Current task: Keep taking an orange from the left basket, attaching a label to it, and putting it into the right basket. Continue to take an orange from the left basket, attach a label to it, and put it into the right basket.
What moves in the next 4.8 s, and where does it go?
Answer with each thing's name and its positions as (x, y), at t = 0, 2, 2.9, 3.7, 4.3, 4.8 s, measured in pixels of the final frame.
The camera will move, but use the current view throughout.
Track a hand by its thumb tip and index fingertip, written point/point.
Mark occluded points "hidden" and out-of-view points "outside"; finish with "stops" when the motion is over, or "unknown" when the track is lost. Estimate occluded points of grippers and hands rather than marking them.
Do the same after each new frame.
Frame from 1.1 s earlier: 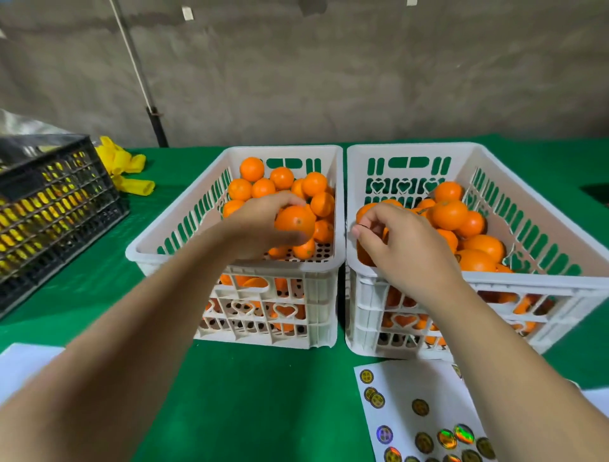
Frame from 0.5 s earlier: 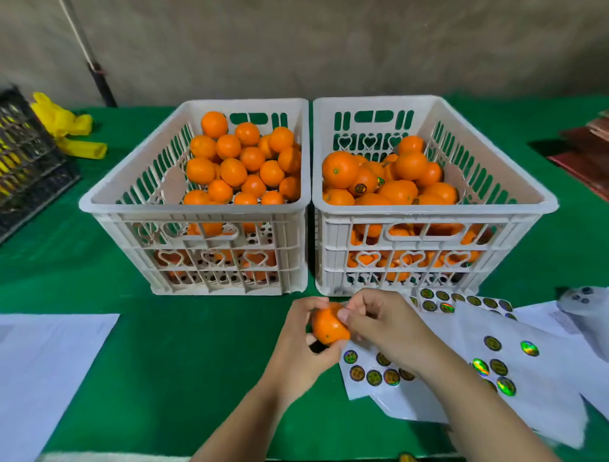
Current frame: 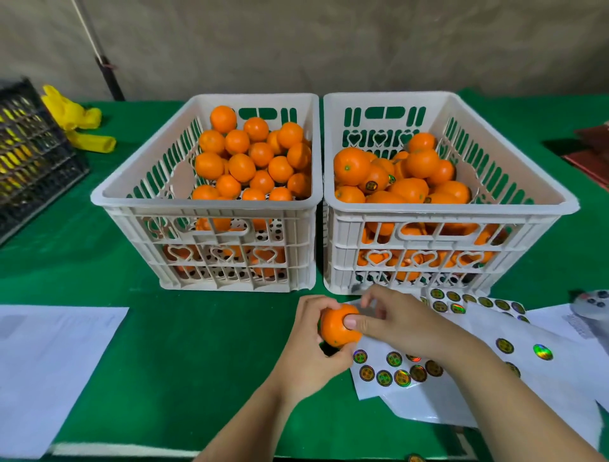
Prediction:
orange: hidden (258, 182) (334, 307) (338, 309) (332, 304) (334, 303)
round holographic sticker: hidden hidden hidden (354, 290) (330, 290) hidden
left hand: (353, 344)/(340, 303) (256, 176)/(237, 176) (344, 325)/(329, 305) (345, 329)/(328, 301) (340, 317)/(326, 296) (337, 311)/(331, 296)
right hand: (348, 314)/(361, 310) (323, 183)/(346, 149) (345, 339)/(350, 324) (357, 290)/(353, 291) (346, 335)/(333, 289) (325, 331)/(324, 274)

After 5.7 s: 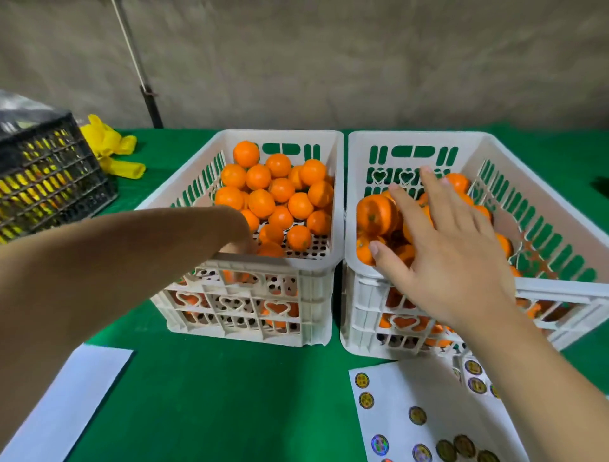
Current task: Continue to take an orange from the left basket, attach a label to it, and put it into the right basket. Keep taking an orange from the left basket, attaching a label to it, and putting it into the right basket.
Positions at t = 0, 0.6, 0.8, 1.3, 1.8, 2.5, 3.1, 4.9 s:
orange: hidden (267, 235) (269, 166) (371, 395) (372, 389) (372, 390) (358, 385) (406, 230)
round holographic sticker: hidden hidden hidden hidden (412, 409) (409, 368) hidden hidden
right hand: (379, 240)/(401, 183) (382, 238)/(398, 190) (383, 238)/(397, 190) (392, 241)/(402, 209) (409, 422)/(409, 393) (418, 373)/(414, 377) (382, 454)/(368, 386) (387, 232)/(397, 187)

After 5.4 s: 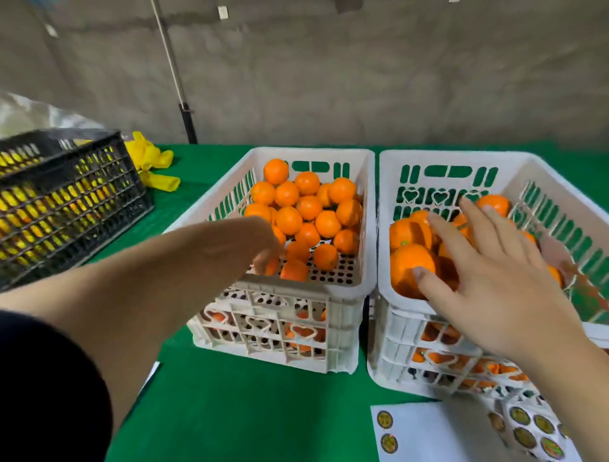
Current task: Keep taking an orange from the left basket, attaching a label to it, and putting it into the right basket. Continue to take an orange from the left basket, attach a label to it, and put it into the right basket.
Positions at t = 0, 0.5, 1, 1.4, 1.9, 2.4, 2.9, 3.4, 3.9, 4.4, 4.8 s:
orange: hidden (320, 207) (405, 406) (395, 425) (414, 451) (413, 446) (414, 445) (397, 430) (393, 446) (503, 250) hidden
round holographic sticker: hidden hidden outside outside outside outside (458, 445) hidden hidden hidden hidden
right hand: (422, 263)/(440, 207) (420, 262)/(436, 207) (426, 269)/(432, 229) (432, 380)/(440, 327) outside outside (461, 456)/(463, 461) outside/(407, 415) outside/(388, 410) (498, 281)/(483, 221) (415, 287)/(401, 216)

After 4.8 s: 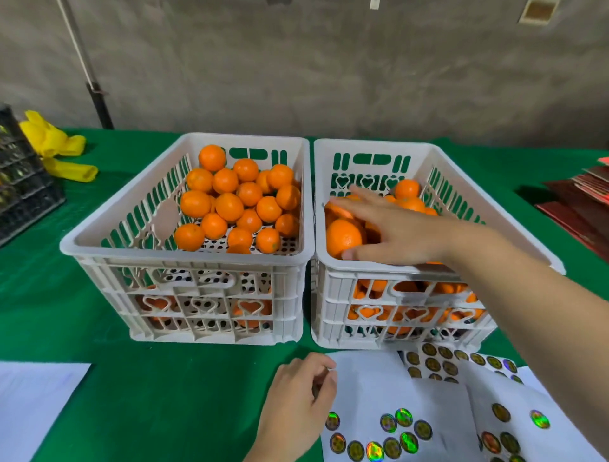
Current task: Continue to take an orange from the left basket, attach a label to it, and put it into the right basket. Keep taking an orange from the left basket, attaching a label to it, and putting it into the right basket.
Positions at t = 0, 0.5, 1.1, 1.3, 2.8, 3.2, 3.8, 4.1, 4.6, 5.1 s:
orange: hidden (239, 253) (239, 253) (239, 253) hidden (242, 250) (321, 353) (322, 368) (329, 377) (342, 397)
right hand: (346, 252)/(333, 193) (353, 190)/(377, 139) (382, 193)/(388, 165) (387, 275)/(366, 220) (294, 264)/(313, 213) (296, 265)/(315, 210) (296, 269)/(316, 209) (316, 273)/(325, 220) (378, 443)/(373, 411) (377, 428)/(373, 393)

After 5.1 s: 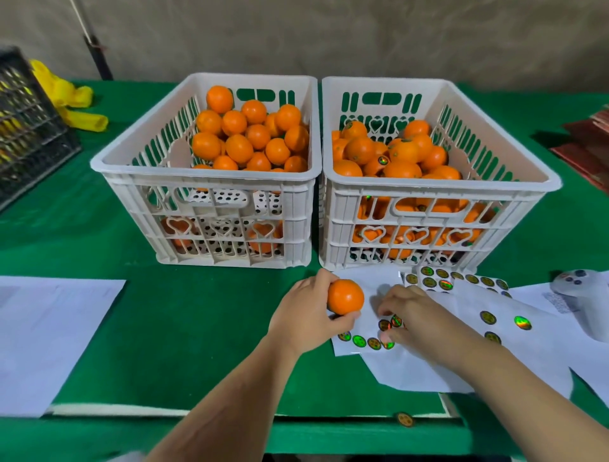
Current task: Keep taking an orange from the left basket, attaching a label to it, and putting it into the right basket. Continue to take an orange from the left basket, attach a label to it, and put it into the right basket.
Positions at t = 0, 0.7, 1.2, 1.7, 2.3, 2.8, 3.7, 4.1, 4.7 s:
round holographic sticker: (384, 325) (382, 312) (372, 290) (354, 282) (351, 283) (349, 284) (345, 287) (343, 288) (348, 293)
round holographic sticker: (397, 321) (391, 311) hidden hidden hidden hidden (354, 289) (383, 261) (352, 276)
left hand: (359, 314)/(336, 284) (355, 312)/(333, 282) (354, 310)/(338, 275) (342, 285)/(343, 273) (340, 283)/(340, 272) (338, 280)/(340, 272) (340, 293)/(341, 276) (337, 293)/(341, 278) (347, 295)/(337, 274)
right hand: (376, 331)/(374, 306) (381, 329)/(386, 311) (362, 297)/(363, 295) (350, 288)/(346, 284) (344, 294)/(346, 284) (344, 292)/(341, 286) (356, 283)/(351, 275) (386, 251)/(382, 242) (341, 281)/(339, 247)

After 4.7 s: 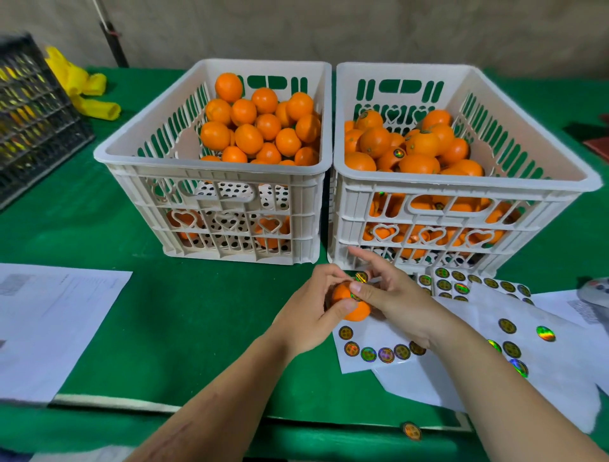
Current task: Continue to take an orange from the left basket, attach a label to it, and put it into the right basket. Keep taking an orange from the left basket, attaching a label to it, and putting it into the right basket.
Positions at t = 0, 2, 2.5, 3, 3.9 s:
orange: hidden hidden hidden (298, 156) (328, 269)
round holographic sticker: (361, 277) hidden (383, 139) (366, 190) (337, 277)
right hand: (348, 282)/(347, 246) (380, 135)/(385, 99) (386, 134)/(382, 129) (391, 126)/(391, 129) (339, 273)/(341, 275)

